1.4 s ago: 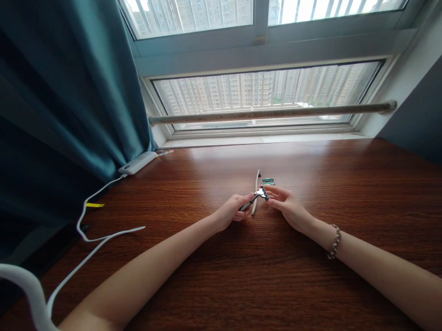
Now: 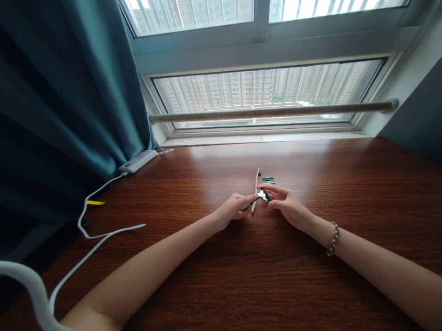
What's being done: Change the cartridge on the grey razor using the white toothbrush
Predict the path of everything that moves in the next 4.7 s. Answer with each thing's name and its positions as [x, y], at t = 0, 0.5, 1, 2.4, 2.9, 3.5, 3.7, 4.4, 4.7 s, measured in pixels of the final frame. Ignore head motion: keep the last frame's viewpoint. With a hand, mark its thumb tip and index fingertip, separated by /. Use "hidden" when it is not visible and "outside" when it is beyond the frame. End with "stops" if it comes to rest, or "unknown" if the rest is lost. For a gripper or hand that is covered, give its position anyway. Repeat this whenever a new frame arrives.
grey and black razor handle: [252, 202] [252, 202] [247, 195] [254, 198] [252, 191] [248, 199] [249, 200] [249, 202] [251, 198]
white toothbrush: [256, 188] [256, 188] [256, 188] [273, 182] [288, 186] [289, 187] [286, 190] stops
left hand: [257, 195]/[247, 214] [257, 194]/[247, 213] [247, 188]/[241, 208] [266, 211]/[259, 213] [254, 196]/[251, 200] [247, 189]/[254, 198] [249, 190]/[257, 195] [251, 191]/[256, 197] [254, 195]/[256, 197]
right hand: [266, 205]/[262, 188] [268, 203]/[263, 188] [266, 200]/[262, 186] [266, 194]/[263, 198] [297, 194]/[291, 188] [296, 199]/[294, 202] [292, 203]/[291, 207] [288, 204]/[288, 209] [289, 203]/[286, 208]

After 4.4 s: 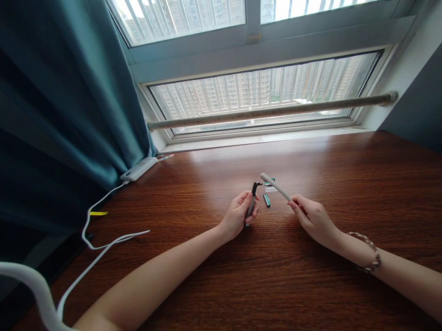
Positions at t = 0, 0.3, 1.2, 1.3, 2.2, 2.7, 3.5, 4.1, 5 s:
grey and black razor handle: [251, 205] [253, 201] [248, 194] [248, 196] [253, 210] [254, 207] [252, 205] [251, 208] [249, 211]
left hand: [252, 194]/[258, 200] [256, 198]/[258, 200] [255, 198]/[254, 192] [256, 199]/[255, 193] [256, 198]/[260, 199] [255, 197]/[262, 201] [256, 199]/[261, 202] [254, 196]/[260, 202] [253, 199]/[263, 196]

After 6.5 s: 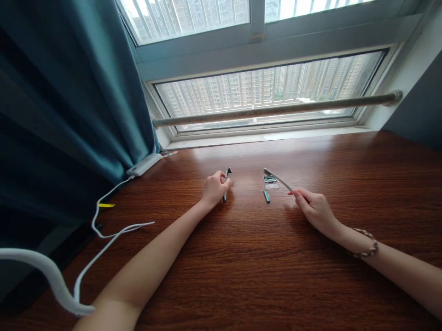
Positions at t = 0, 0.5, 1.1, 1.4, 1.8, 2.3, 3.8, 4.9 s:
white toothbrush: [287, 186] [289, 186] [260, 192] [237, 193] [241, 204] [246, 207] [253, 203] [255, 204]
green and black razor cartridge: [267, 196] [267, 196] [267, 196] [267, 196] [266, 198] [263, 201] [275, 182] [277, 184]
left hand: [228, 179]/[226, 179] [231, 182]/[228, 181] [262, 196]/[264, 193] [243, 183]/[249, 197] [255, 193]/[255, 199] [261, 199]/[265, 207] [262, 198]/[262, 210] [262, 200]/[263, 212]
right hand: [294, 194]/[291, 198] [296, 191]/[292, 197] [267, 205]/[265, 211] [266, 203]/[262, 196] [267, 206]/[264, 193] [263, 213]/[262, 194] [281, 186]/[272, 183] [279, 186]/[273, 184]

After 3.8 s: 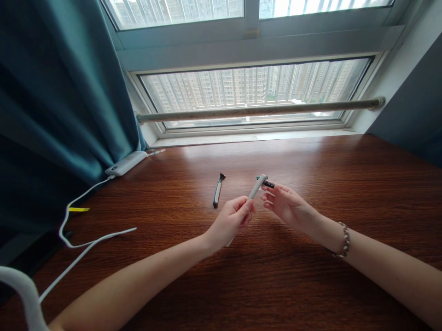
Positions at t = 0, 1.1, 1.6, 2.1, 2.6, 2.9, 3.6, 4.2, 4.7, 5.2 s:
green and black razor cartridge: [269, 184] [271, 186] [257, 202] [257, 204] [270, 185] [268, 188] [270, 191] [269, 190] stops
right hand: [274, 188]/[265, 186] [273, 188]/[267, 186] [258, 214]/[255, 194] [261, 215]/[252, 197] [275, 188]/[267, 180] [271, 191]/[265, 182] [272, 189]/[267, 182] [272, 189]/[270, 182] [266, 202]/[268, 185] [267, 201]/[268, 182]

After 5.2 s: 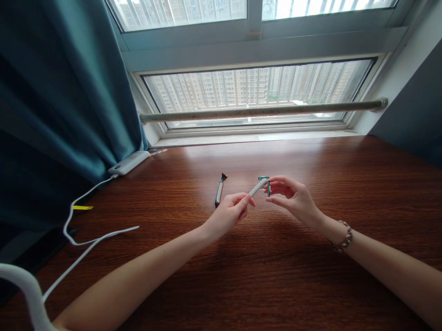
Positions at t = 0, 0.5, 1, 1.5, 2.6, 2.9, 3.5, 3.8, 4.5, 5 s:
right hand: [268, 202]/[269, 183] [271, 196]/[269, 180] [273, 191]/[267, 183] [271, 198]/[267, 189] [276, 189]/[268, 179] [274, 189]/[265, 181] [267, 199]/[259, 187] [269, 197]/[262, 185] [270, 197]/[264, 186] [275, 186]/[268, 186]

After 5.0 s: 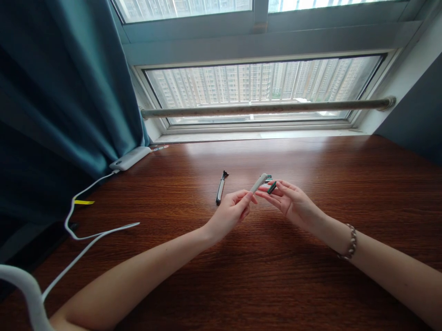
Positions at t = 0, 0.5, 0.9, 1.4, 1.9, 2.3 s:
white toothbrush: [246, 198] [248, 202] [248, 202] [242, 204] stops
green and black razor cartridge: [272, 188] [273, 191] [273, 191] [276, 183] [276, 191] [276, 196]
right hand: [279, 185]/[271, 185] [281, 197]/[272, 177] [280, 197]/[273, 173] [281, 180]/[274, 180] [270, 195]/[266, 196] [271, 197]/[266, 194]

